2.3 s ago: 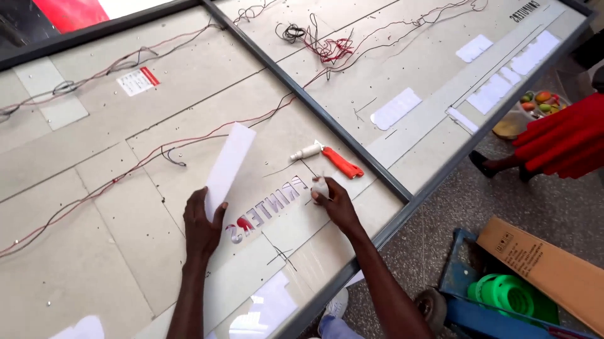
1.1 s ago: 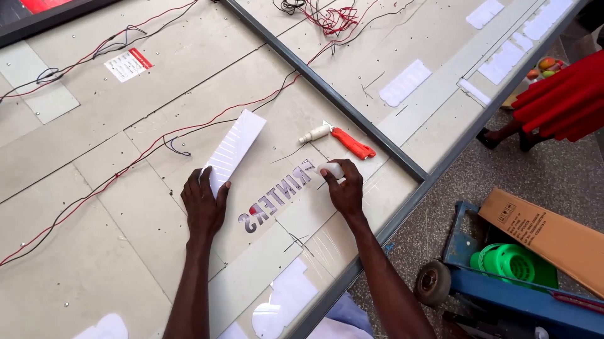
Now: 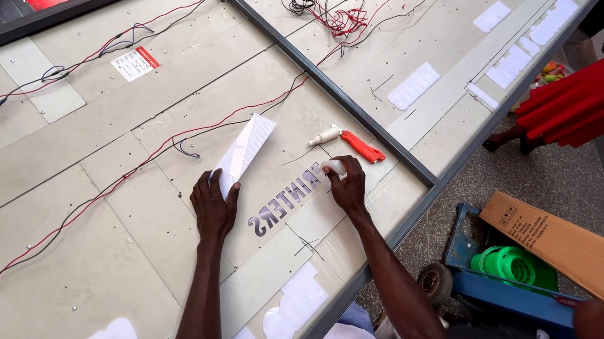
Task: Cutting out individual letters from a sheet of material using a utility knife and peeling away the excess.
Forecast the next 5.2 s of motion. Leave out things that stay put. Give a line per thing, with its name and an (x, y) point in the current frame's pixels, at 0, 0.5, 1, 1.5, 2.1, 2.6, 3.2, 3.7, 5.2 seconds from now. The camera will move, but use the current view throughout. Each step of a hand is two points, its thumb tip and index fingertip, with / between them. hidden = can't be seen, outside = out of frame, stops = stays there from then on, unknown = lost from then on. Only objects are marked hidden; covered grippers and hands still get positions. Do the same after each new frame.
small white glue bottle: (334, 168) (335, 166) (336, 164) (342, 161) (348, 167) (355, 175) (347, 174) (340, 172) (322, 172)
right hand: (323, 166)/(330, 163) (325, 164)/(331, 161) (328, 162)/(333, 158) (332, 160)/(337, 155) (338, 165)/(345, 161) (345, 174)/(351, 171) (337, 174)/(344, 171) (330, 172)/(337, 168) (311, 173)/(318, 169)

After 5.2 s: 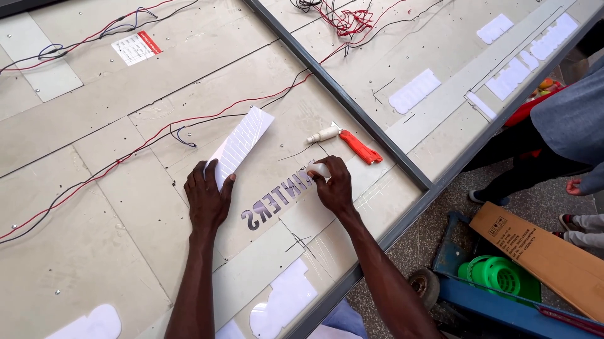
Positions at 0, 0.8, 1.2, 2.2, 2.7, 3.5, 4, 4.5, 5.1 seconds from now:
small white glue bottle: (319, 170) (329, 181) (331, 187) (334, 180) (338, 184) (339, 186) (338, 181) (344, 171) (338, 170)
right hand: (308, 170)/(315, 167) (318, 181)/(325, 177) (321, 186)/(328, 183) (325, 179)/(332, 176) (327, 184)/(334, 179) (330, 184)/(336, 181) (329, 179)/(335, 177) (336, 167)/(343, 164) (330, 164)/(333, 166)

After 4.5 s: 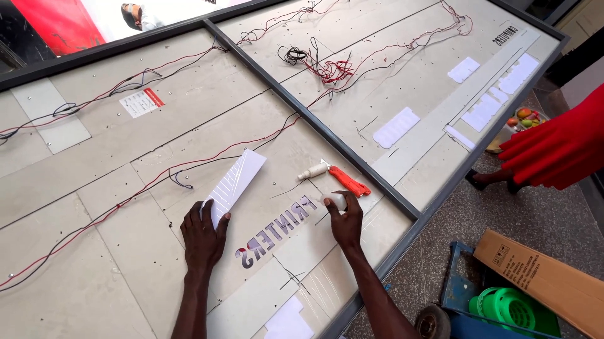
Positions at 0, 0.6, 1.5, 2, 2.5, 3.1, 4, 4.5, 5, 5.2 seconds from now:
small white glue bottle: (334, 202) (328, 202) (310, 210) (307, 211) (311, 216) (319, 227) (315, 230) (315, 226) (315, 231) (314, 233)
right hand: (326, 199)/(332, 196) (320, 196)/(324, 198) (301, 208)/(309, 205) (297, 212)/(306, 208) (301, 216)/(310, 213) (309, 225)/(318, 223) (304, 230)/(312, 227) (305, 226)/(313, 223) (306, 230)/(313, 228) (305, 232)/(313, 230)

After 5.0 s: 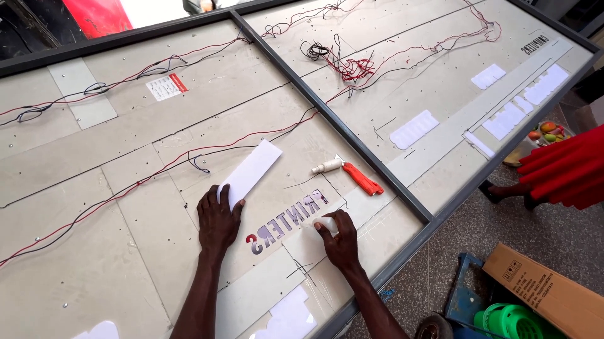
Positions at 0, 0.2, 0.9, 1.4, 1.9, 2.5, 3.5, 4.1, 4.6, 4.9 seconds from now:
white rectangular acrylic strip: (249, 173) (249, 173) (249, 173) (250, 174) (250, 173) (250, 173) (249, 173) (249, 174) (244, 169) (202, 187)
small white glue bottle: (326, 224) (325, 226) (319, 227) (310, 219) (309, 219) (307, 213) (313, 212) (325, 203) (324, 203) (336, 211)
left hand: (243, 199)/(227, 188) (243, 199)/(227, 187) (244, 199)/(227, 187) (244, 200)/(228, 188) (244, 199)/(228, 187) (244, 199)/(228, 187) (244, 199)/(228, 187) (243, 200)/(226, 187) (233, 197)/(218, 185) (195, 219)/(176, 207)
right hand: (317, 223)/(324, 222) (316, 225)/(324, 223) (309, 227)/(316, 224) (302, 220)/(309, 217) (301, 219)/(308, 215) (297, 214)/(303, 208) (304, 214)/(311, 209) (317, 202)/(323, 201) (313, 200)/(322, 199) (327, 207)/(332, 206)

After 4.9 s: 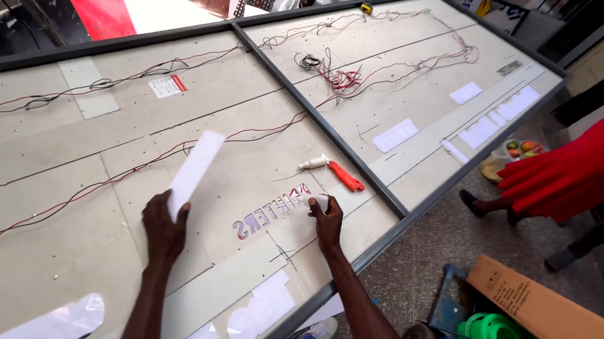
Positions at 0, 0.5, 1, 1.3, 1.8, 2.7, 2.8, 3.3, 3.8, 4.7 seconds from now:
small white glue bottle: (319, 202) (300, 196) (300, 196) (296, 197) (306, 191) (270, 198) (269, 199) (268, 200) (271, 197) (281, 190)
right hand: (311, 198)/(315, 199) (289, 196)/(299, 191) (291, 195)/(300, 194) (288, 198)/(297, 195) (296, 192)/(304, 191) (260, 199)/(265, 198) (259, 200)/(264, 199) (258, 202)/(262, 198) (261, 199)/(266, 197) (270, 192)/(278, 190)

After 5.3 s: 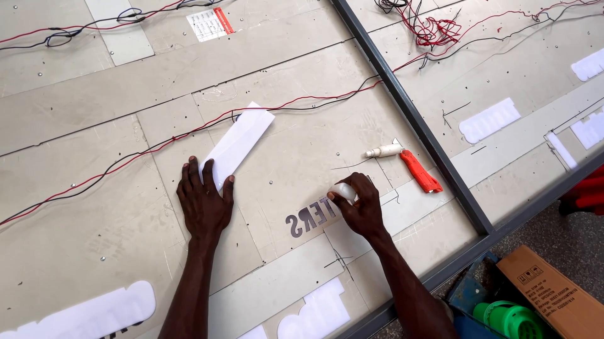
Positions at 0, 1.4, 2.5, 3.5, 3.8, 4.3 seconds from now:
right hand: (330, 192)/(339, 191) (329, 202)/(338, 198) (322, 207)/(331, 201) (321, 206)/(329, 201) stops

